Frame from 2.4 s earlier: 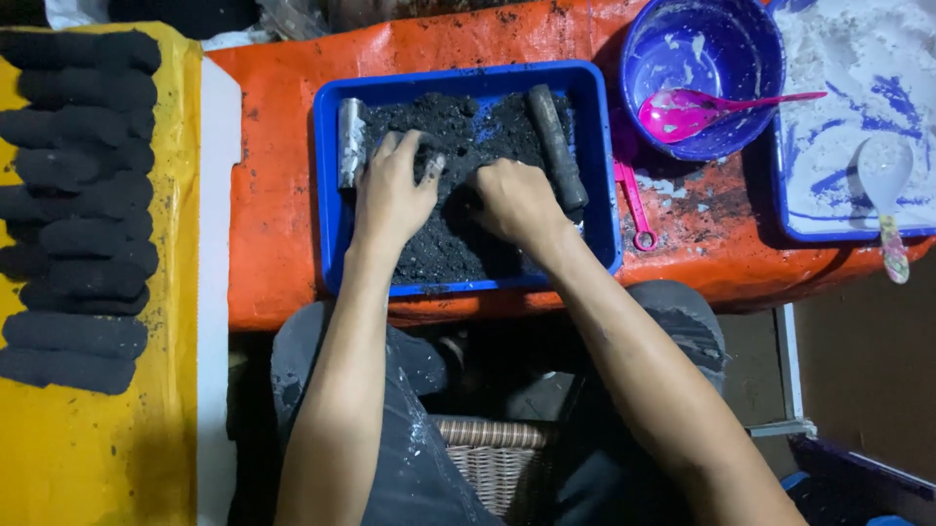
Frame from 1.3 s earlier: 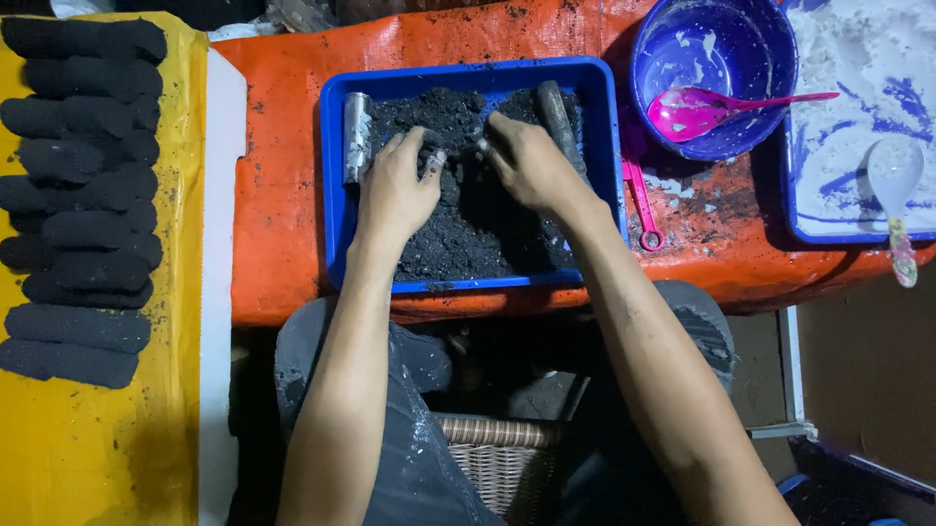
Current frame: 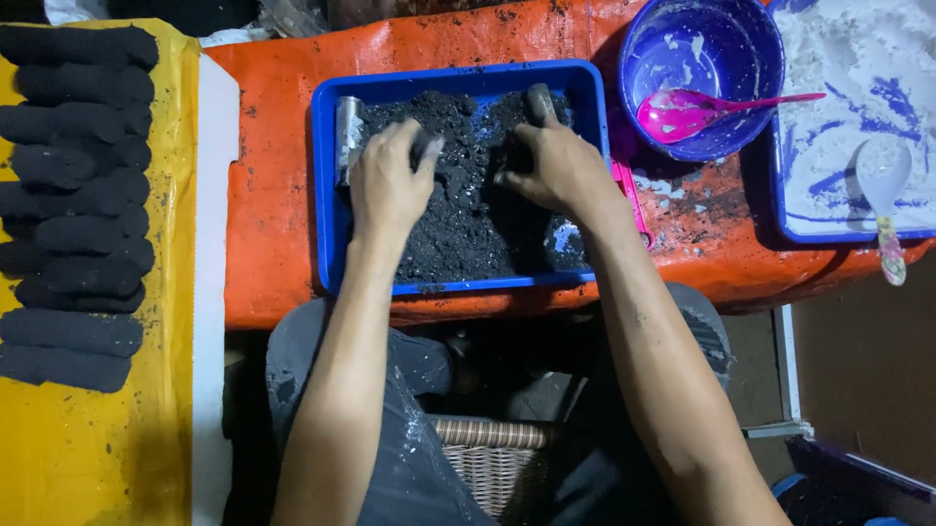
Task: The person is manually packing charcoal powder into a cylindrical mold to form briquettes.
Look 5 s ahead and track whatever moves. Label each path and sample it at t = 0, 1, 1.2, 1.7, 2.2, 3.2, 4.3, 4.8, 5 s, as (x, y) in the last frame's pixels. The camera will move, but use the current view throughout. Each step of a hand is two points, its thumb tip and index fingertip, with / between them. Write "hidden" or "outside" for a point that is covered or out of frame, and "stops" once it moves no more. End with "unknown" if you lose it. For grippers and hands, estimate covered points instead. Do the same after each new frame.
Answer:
left hand: (436, 148)/(424, 144) (426, 175)/(415, 150) (417, 172)/(415, 153) (418, 178)/(416, 155) (404, 183)/(391, 158) (423, 180)/(398, 162) (397, 162)/(397, 152) (398, 164)/(397, 150) (402, 167)/(391, 146)
right hand: (509, 179)/(515, 141) (459, 197)/(453, 165) (500, 202)/(511, 180) (462, 246)/(481, 238) (507, 240)/(526, 228) (492, 163)/(505, 133) (465, 191)/(461, 171) (435, 176)/(460, 126) (451, 167)/(455, 129)

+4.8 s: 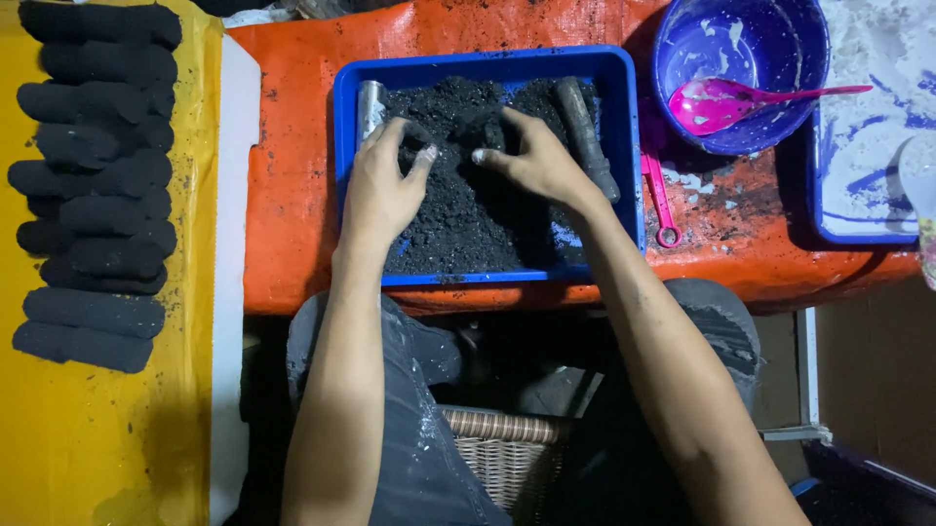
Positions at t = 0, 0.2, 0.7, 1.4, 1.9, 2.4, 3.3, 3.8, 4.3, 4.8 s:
left hand: (422, 151)/(421, 136) (426, 155)/(415, 133) (432, 155)/(428, 138) (430, 156)/(422, 136) (440, 166)/(433, 138) (478, 208)/(485, 177) (462, 153)/(452, 151) (450, 150)/(442, 140) (439, 215)/(421, 161) (453, 181)/(449, 156)
right hand: (459, 164)/(485, 113) (474, 156)/(480, 116) (496, 124)/(505, 158) (487, 151)/(503, 164) (498, 175)/(496, 129) (516, 133)/(535, 148) (487, 208)/(517, 198) (483, 174)/(501, 188) (516, 193)/(536, 142) (518, 174)/(525, 168)

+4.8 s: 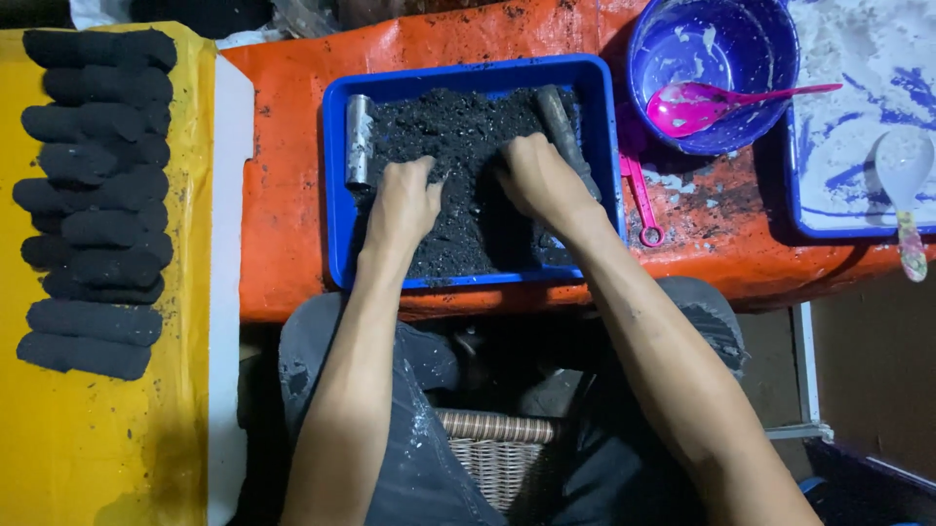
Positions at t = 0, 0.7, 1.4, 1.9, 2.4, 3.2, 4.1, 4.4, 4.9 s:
left hand: (439, 186)/(435, 163) (434, 180)/(425, 147) (437, 164)/(434, 167) (437, 165)/(432, 154) (432, 164)/(421, 142) (429, 219)/(428, 185) (440, 171)/(437, 153) (443, 158)/(429, 194) (432, 172)/(426, 163)
right hand: (502, 178)/(508, 172) (519, 170)/(518, 135) (531, 242)/(545, 234) (473, 161)/(481, 185) (478, 170)/(479, 155) (510, 173)/(504, 161) (503, 175)/(498, 154) (501, 174)/(499, 156) (476, 191)/(461, 164)

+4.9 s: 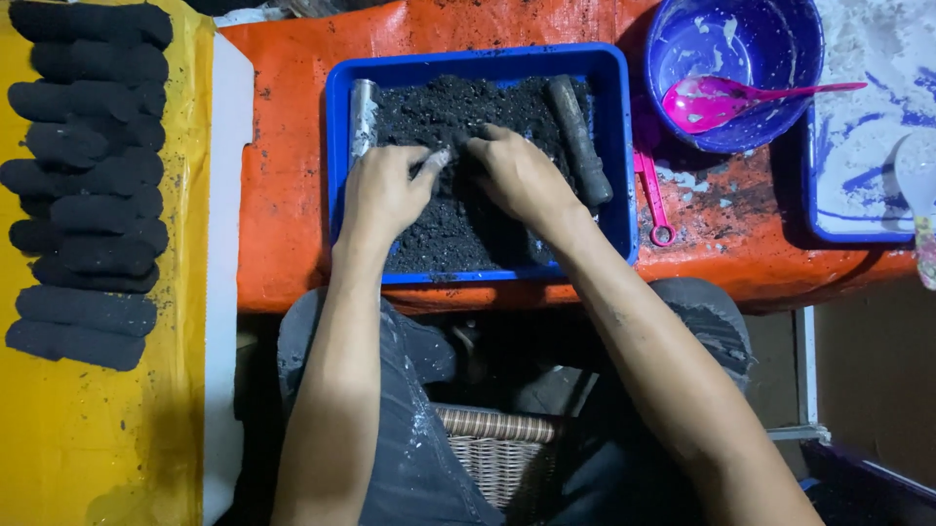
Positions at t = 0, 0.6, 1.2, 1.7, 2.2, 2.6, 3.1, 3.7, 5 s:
left hand: (441, 164)/(434, 155) (439, 187)/(420, 136) (456, 154)/(446, 144) (441, 162)/(421, 132) (418, 150)/(395, 113) (444, 140)/(440, 119) (446, 146)/(435, 129) (460, 117)/(427, 164) (422, 185)/(416, 155)
right hand: (485, 185)/(470, 157) (490, 154)/(494, 153) (497, 163)/(495, 131) (464, 205)/(470, 196) (509, 154)/(515, 117) (506, 165)/(502, 117) (508, 169)/(502, 131) (508, 167)/(504, 125) (504, 172)/(497, 136)

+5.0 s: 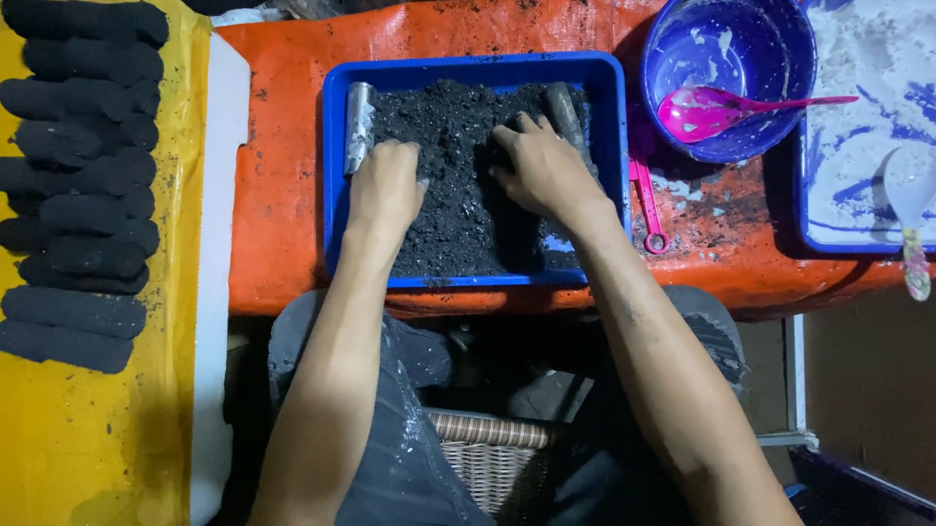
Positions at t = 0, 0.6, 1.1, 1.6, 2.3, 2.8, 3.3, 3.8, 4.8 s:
left hand: (420, 187)/(414, 157) (453, 144)/(446, 133) (457, 155)/(434, 137) (462, 204)/(435, 159) (440, 251)/(418, 214) (414, 255)/(372, 222) (401, 267)/(394, 252) (394, 234)/(366, 194) (395, 227)/(379, 196)
right hand: (502, 176)/(495, 139) (502, 176)/(493, 138) (503, 177)/(496, 133) (495, 202)/(502, 147) (508, 261)/(524, 202) (497, 252)/(511, 193) (499, 247)/(511, 191) (506, 214)/(520, 176) (468, 260)/(457, 239)

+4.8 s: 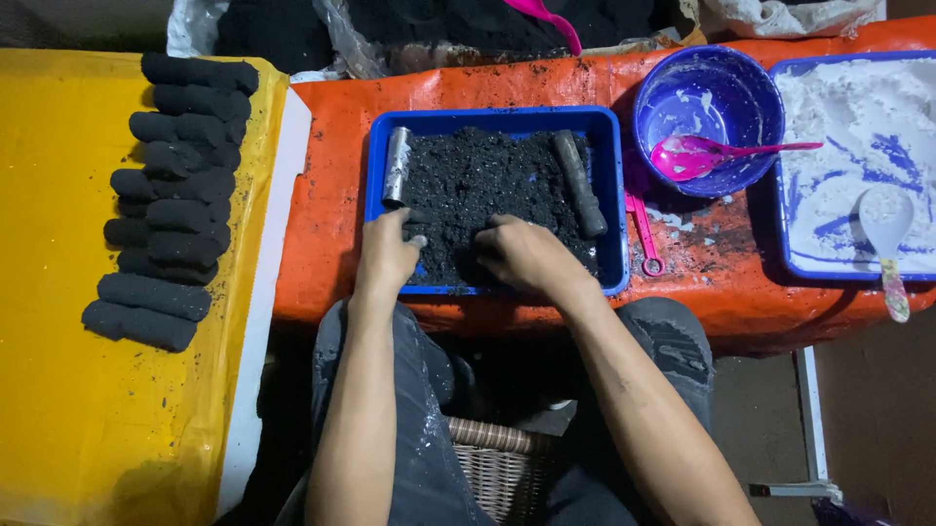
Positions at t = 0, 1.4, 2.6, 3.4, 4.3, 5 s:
left hand: (423, 239)/(412, 214) (468, 207)/(457, 210) (454, 196)/(424, 175) (504, 222)/(497, 186) (508, 207)/(490, 150) (468, 165)/(469, 151)
right hand: (485, 265)/(476, 249) (506, 207)/(508, 176) (480, 213)/(481, 204) (521, 155)/(534, 142) (527, 161)/(529, 148) (478, 174)/(487, 161)

